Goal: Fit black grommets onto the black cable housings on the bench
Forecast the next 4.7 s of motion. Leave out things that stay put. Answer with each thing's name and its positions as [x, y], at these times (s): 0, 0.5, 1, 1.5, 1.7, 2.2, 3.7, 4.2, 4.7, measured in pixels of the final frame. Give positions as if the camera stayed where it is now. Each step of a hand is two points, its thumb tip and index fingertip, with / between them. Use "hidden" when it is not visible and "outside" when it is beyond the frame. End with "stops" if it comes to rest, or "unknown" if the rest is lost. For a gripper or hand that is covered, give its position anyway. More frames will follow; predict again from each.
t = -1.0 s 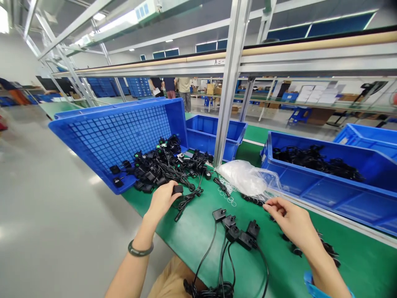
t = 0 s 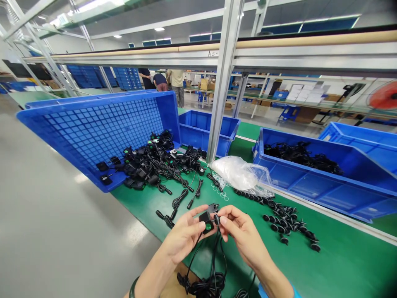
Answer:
black cable housing with cord: [205, 221] [205, 225] [205, 224] [205, 228] [207, 228] [208, 228] [204, 207] stops
black cable housing with cord: hidden hidden hidden hidden hidden hidden [197, 166] [126, 136] [205, 213]
black grommet with white ring: [216, 219] [215, 219] [212, 222] [211, 225] [212, 227] [214, 227] hidden hidden hidden
black grommet with white ring: hidden hidden hidden hidden hidden hidden hidden [265, 209] [235, 213]
left hand: [208, 227]/[207, 207] [215, 234]/[211, 217] [208, 232]/[210, 215] [207, 233]/[212, 215] [206, 234]/[213, 216] [208, 234]/[214, 216] [202, 169]/[195, 166] [129, 133]/[135, 123] [214, 225]/[214, 209]
right hand: [221, 217]/[218, 218] [220, 216]/[217, 220] [217, 225]/[214, 222] [219, 230]/[213, 227] [215, 230]/[219, 235] [218, 227]/[216, 228] [283, 201]/[283, 205] [274, 219]/[263, 211] [236, 214]/[233, 205]

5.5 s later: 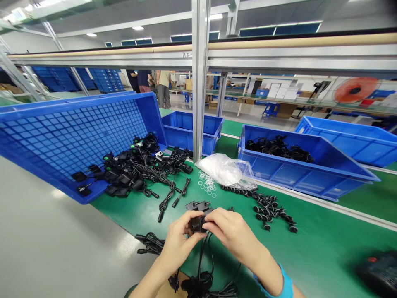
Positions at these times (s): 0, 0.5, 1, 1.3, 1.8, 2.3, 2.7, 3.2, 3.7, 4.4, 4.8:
black cable housing with cord: hidden hidden [187, 167] [187, 163] [147, 149] [197, 207] [198, 216] [200, 219] [206, 214] [203, 220] [203, 220]
black grommet with white ring: [203, 223] [206, 215] hidden hidden hidden hidden hidden hidden hidden hidden hidden
black grommet with white ring: hidden hidden hidden hidden [234, 188] [209, 208] [204, 216] [207, 214] hidden hidden hidden
left hand: [202, 233]/[204, 217] [203, 225]/[205, 212] [192, 179]/[196, 175] [196, 168]/[194, 165] [157, 150]/[150, 146] [201, 215]/[205, 197] [202, 226]/[209, 206] [203, 228]/[210, 208] [206, 216]/[206, 204] [149, 200]/[152, 200] [164, 194]/[164, 188]
right hand: [205, 223]/[206, 225] [207, 214]/[213, 228] [265, 200]/[259, 202] [254, 207]/[255, 205] [238, 192]/[235, 191] [215, 208]/[210, 205] [212, 219]/[204, 218] [211, 214]/[212, 221] [230, 197]/[238, 208] [259, 214]/[255, 212] [253, 203]/[251, 207]

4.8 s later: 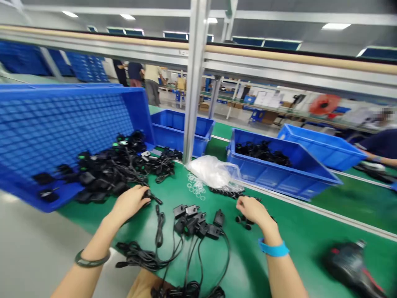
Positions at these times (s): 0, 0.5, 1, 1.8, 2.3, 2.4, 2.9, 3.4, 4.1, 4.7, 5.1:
black cable housing with cord: [146, 194] [169, 204] [191, 230] [189, 230] [188, 230] [188, 231] [186, 235] [184, 240] [207, 207] [203, 219] [204, 226]
black cable housing with cord: hidden hidden hidden hidden hidden hidden hidden hidden hidden [120, 186] [133, 193]
black grommet with white ring: hidden [234, 209] [198, 228] [195, 228] [195, 226] [195, 227] hidden hidden hidden hidden hidden
left hand: [152, 197]/[152, 191] [176, 213]/[176, 199] [197, 239]/[200, 224] [193, 238]/[196, 222] [195, 238]/[197, 222] [194, 239]/[197, 222] [193, 242]/[198, 231] [194, 252]/[193, 236] [167, 242]/[170, 229] [124, 189]/[121, 185] unknown
right hand: [241, 206]/[240, 210] [236, 213]/[232, 210] [203, 232]/[193, 226] [198, 228]/[197, 229] [198, 228]/[199, 230] [197, 228]/[200, 233] [194, 234]/[202, 239] [191, 237]/[201, 243] [210, 206]/[210, 200] [201, 208]/[199, 203] [238, 219]/[238, 211]

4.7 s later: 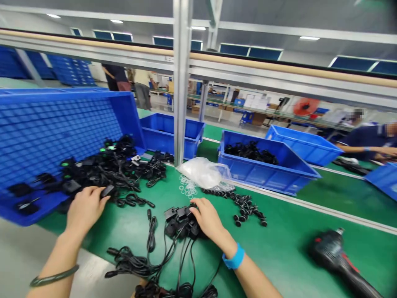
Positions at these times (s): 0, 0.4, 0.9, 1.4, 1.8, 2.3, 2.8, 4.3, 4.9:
black cable housing with cord: [107, 191] [120, 198] [147, 210] [178, 232] [176, 233] [178, 234] [188, 216] hidden hidden
black cable housing with cord: hidden hidden hidden hidden hidden hidden hidden [84, 200] [169, 219]
black grommet with white ring: hidden hidden [216, 196] [184, 227] [182, 228] [185, 230] hidden hidden hidden
black grommet with white ring: hidden hidden hidden hidden hidden hidden hidden [208, 200] [174, 216]
right hand: [192, 209]/[190, 203] [228, 216]/[228, 209] [214, 202]/[213, 198] [184, 234]/[187, 234] [190, 230]/[182, 233] [185, 227]/[187, 231] [242, 231]/[230, 220] [213, 202]/[209, 198] [181, 216]/[176, 218]

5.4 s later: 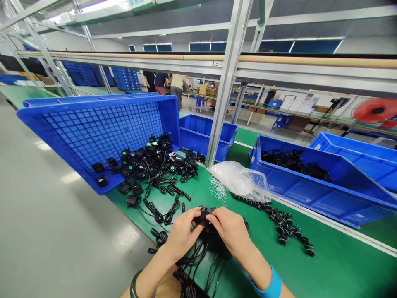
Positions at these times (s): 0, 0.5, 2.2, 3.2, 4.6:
black cable housing with cord: hidden hidden [131, 188] [201, 229] [202, 191]
black grommet with white ring: hidden hidden [275, 225] [206, 225] hidden
left hand: [200, 223]/[202, 217] [196, 223]/[198, 217] [132, 187]/[134, 180] [200, 220]/[204, 218] [176, 230]/[179, 208]
right hand: [209, 216]/[213, 223] [205, 216]/[209, 224] [274, 231]/[270, 229] [210, 227]/[207, 223] [197, 196]/[197, 189]

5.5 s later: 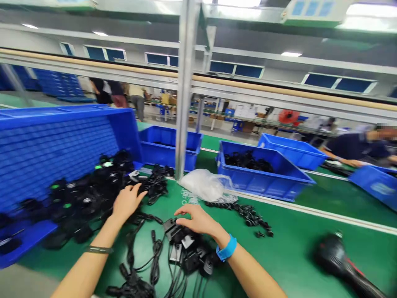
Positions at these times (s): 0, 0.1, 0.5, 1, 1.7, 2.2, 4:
black cable housing with cord: hidden hidden [83, 166] [155, 243] [163, 261] [161, 268] [159, 234]
black grommet with white ring: hidden hidden [261, 233] [203, 226] [171, 258] [169, 259] hidden
left hand: [146, 192]/[142, 185] [146, 191]/[143, 185] [96, 169]/[80, 158] [155, 244]/[159, 229] [168, 269]/[171, 247] [165, 273]/[170, 252] [130, 183]/[122, 172]
right hand: [180, 223]/[177, 218] [194, 222]/[191, 217] [262, 237]/[257, 234] [207, 227]/[200, 226] [174, 258]/[170, 262] [170, 258]/[177, 268] [252, 224]/[241, 219]

